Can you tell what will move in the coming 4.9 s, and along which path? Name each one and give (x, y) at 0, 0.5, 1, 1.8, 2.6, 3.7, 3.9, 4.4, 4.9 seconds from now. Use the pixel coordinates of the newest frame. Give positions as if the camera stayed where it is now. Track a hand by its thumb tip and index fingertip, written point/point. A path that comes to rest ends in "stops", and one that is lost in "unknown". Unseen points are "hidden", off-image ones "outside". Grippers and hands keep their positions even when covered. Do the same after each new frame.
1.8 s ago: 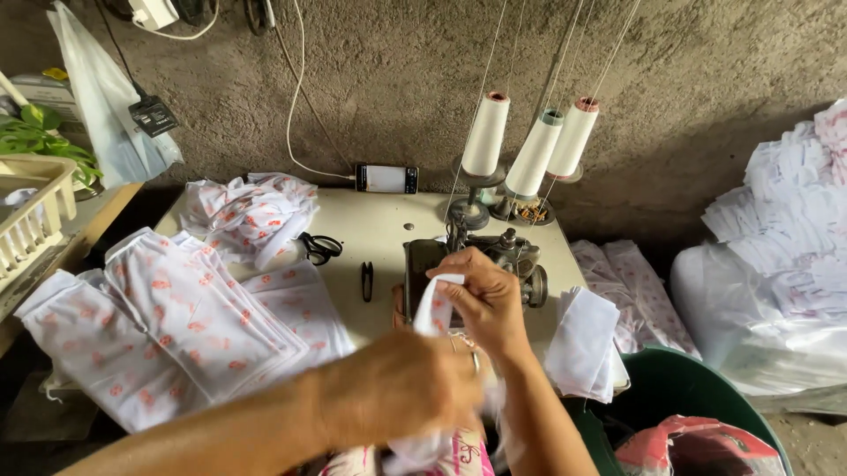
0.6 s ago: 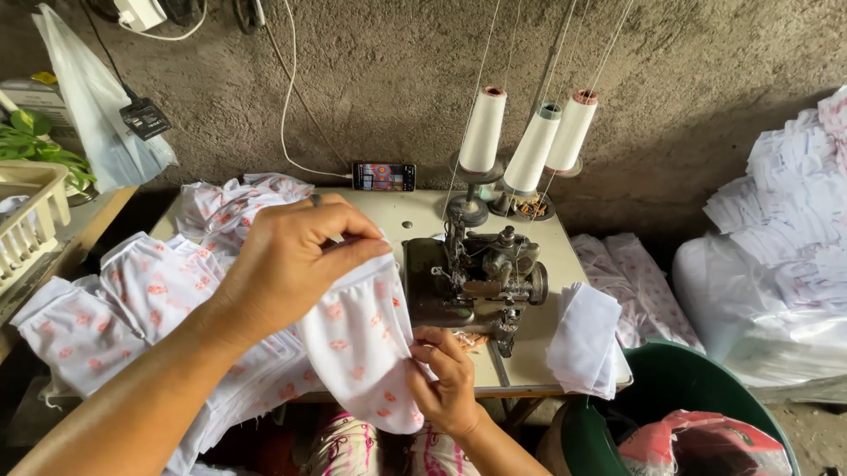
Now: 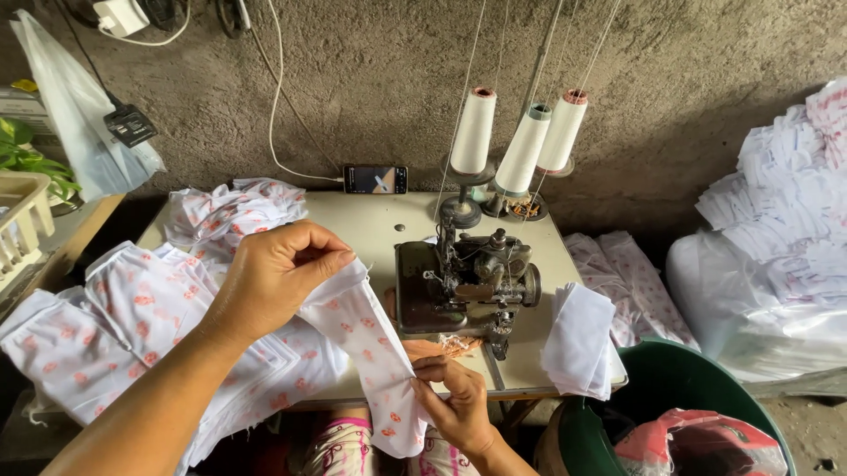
white garment with orange print: (373, 354) (400, 377) (422, 408) (448, 402) (430, 386) (425, 351) (424, 348) (429, 323) (431, 334)
left hand: (348, 257)/(346, 256) (421, 284)/(422, 280) (427, 343)/(440, 307) (439, 339)/(450, 304) (446, 319)/(447, 309) (449, 321)/(451, 307) (449, 319)/(451, 310) (436, 338)/(418, 311) (414, 393)/(424, 380)
right hand: (415, 381)/(415, 380) (421, 419)/(419, 412) (433, 457)/(431, 450) (469, 435)/(467, 427) (450, 420)/(450, 423) (449, 342)/(445, 352) (451, 339)/(452, 351) (434, 407)/(454, 367) (507, 407)/(499, 393)

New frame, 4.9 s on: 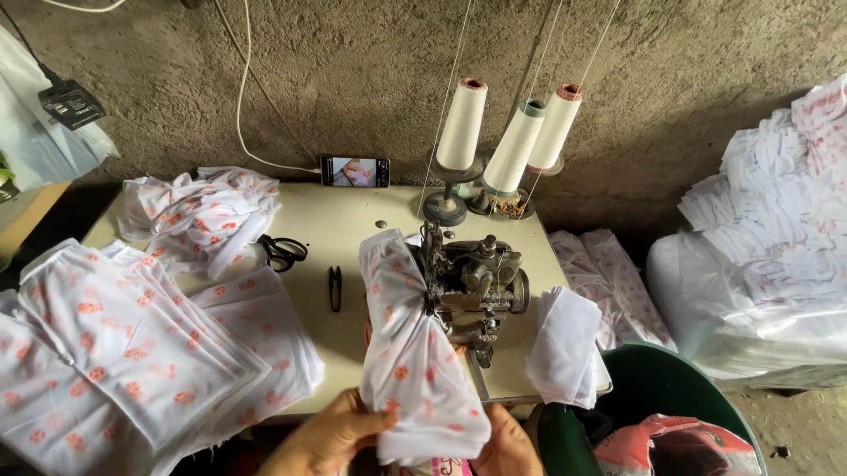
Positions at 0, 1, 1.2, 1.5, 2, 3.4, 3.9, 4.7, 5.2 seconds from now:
white garment with orange print: (416, 350) (406, 331) (403, 338) (396, 348) (407, 353) (411, 359) (412, 350) (419, 360) (398, 324)
left hand: (396, 420)/(407, 401) (319, 297)/(303, 277) (419, 418)/(402, 377) (402, 434)/(403, 412) (406, 437)/(397, 445) (380, 348)/(387, 336) (406, 337)/(392, 321) (441, 347)/(431, 319) (432, 351)/(430, 325)
right hand: (495, 429)/(486, 413) (517, 401)/(499, 396) (436, 446)/(418, 435) (437, 390)/(412, 387) (466, 446)/(475, 443) (506, 445)/(495, 435) (448, 456)/(448, 457) (457, 467)/(461, 462) (415, 429)/(417, 429)

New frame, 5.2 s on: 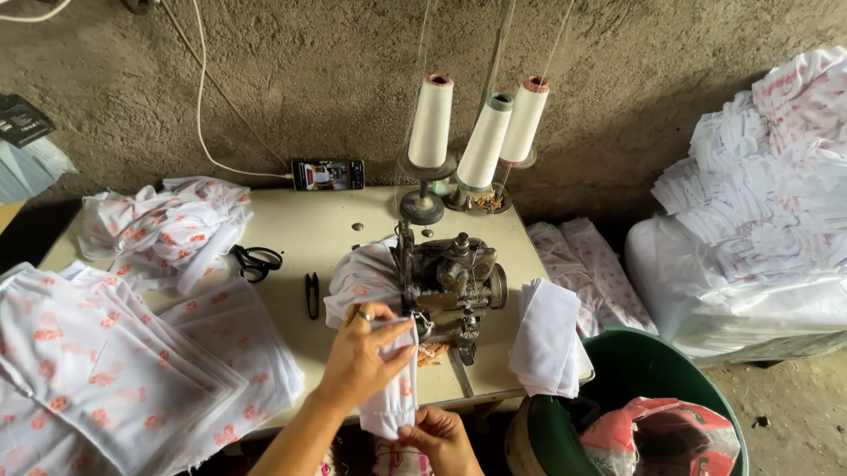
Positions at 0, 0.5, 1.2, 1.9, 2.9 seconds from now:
white garment with orange print: (377, 324) (365, 296) (375, 309) (362, 289) (391, 406)
left hand: (413, 349)/(410, 323) (416, 351)/(410, 325) (364, 285)/(375, 263) (345, 244)/(346, 255) (335, 369)/(308, 349)
right hand: (402, 428)/(403, 427) (403, 393)/(407, 386) (404, 351)/(403, 335) (400, 339)/(404, 320) (441, 328)/(441, 331)

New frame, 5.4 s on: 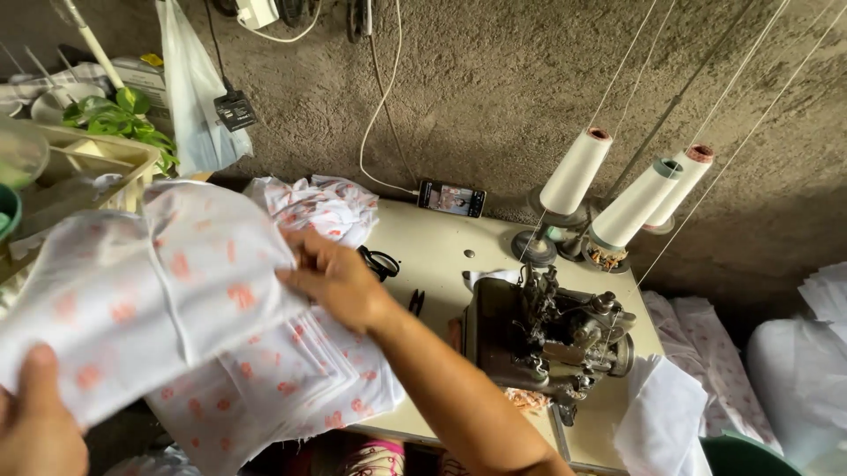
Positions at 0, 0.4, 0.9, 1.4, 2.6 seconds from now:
white garment with orange print: (159, 291) (216, 324) (236, 298) stops
white garment with orange print: hidden hidden (317, 228) (325, 197) (485, 415)
left hand: (65, 367)/(52, 353) (213, 373)/(181, 366) (338, 254)/(331, 248) (308, 174)/(278, 141) (454, 241)/(437, 214)
right hand: (280, 275)/(270, 238) (324, 380)/(326, 347) unknown

